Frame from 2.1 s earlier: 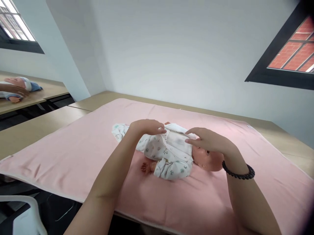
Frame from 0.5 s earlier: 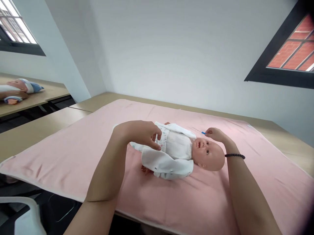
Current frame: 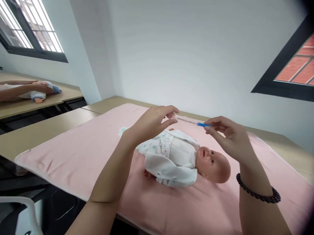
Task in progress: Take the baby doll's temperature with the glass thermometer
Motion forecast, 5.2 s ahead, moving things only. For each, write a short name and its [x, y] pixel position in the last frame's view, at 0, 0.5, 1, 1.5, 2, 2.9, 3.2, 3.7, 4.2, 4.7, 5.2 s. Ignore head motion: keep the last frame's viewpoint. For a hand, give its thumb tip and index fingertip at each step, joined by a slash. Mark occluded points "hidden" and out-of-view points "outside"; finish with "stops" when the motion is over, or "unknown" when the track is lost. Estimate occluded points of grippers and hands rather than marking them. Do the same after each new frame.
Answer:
glass thermometer with blue end: [191, 121] [195, 119] [197, 118] [196, 126] [188, 141] [191, 141] [189, 142] [191, 142] [192, 139] [187, 141] [187, 142]
left hand: [176, 120]/[179, 113] [175, 115]/[176, 115] [180, 115]/[176, 118] [178, 123]/[176, 123] [179, 137]/[176, 137] [175, 129]/[172, 131] [173, 128]/[173, 131] [171, 126]/[172, 128] [174, 131]/[171, 132] [175, 129]/[172, 130] [171, 128]/[170, 129]
right hand: [206, 128]/[206, 125] [212, 126]/[212, 121] [217, 123]/[214, 121] [209, 127]/[206, 125] [197, 142]/[200, 145] [197, 145]/[197, 143] [195, 147]/[194, 143] [195, 146]/[197, 142] [196, 142]/[201, 139] [189, 143]/[190, 142] [190, 143]/[189, 143]

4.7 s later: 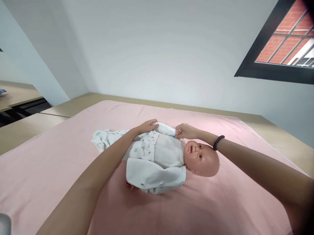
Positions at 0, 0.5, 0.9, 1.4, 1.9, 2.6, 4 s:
left hand: [161, 126]/[158, 127] [156, 125]/[155, 126] [154, 128]/[152, 133] [154, 127]/[154, 132] [154, 129]/[151, 132] [135, 166]/[135, 162] [158, 132]/[158, 124]
right hand: [177, 139]/[178, 137] [178, 139]/[177, 139] [176, 131]/[176, 133] [172, 134]/[174, 135] [173, 133]/[175, 133] [176, 157]/[181, 162] [187, 124]/[175, 131]

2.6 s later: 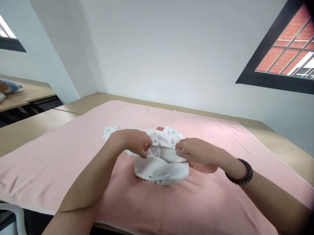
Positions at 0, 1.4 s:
left hand: [144, 158]/[144, 155] [163, 130]/[163, 124]
right hand: [180, 153]/[185, 157] [190, 124]/[178, 131]

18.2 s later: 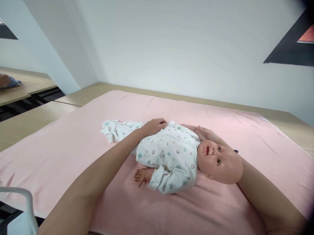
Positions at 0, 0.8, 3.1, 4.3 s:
white patterned baby shirt: [168, 154] [168, 154] [165, 160] [165, 163]
left hand: [166, 124]/[167, 126] [167, 124]/[168, 124] [148, 147]/[156, 132] [167, 129]/[165, 129]
right hand: [196, 128]/[181, 130] [198, 132]/[182, 129] [194, 154]/[197, 155] [192, 137]/[188, 136]

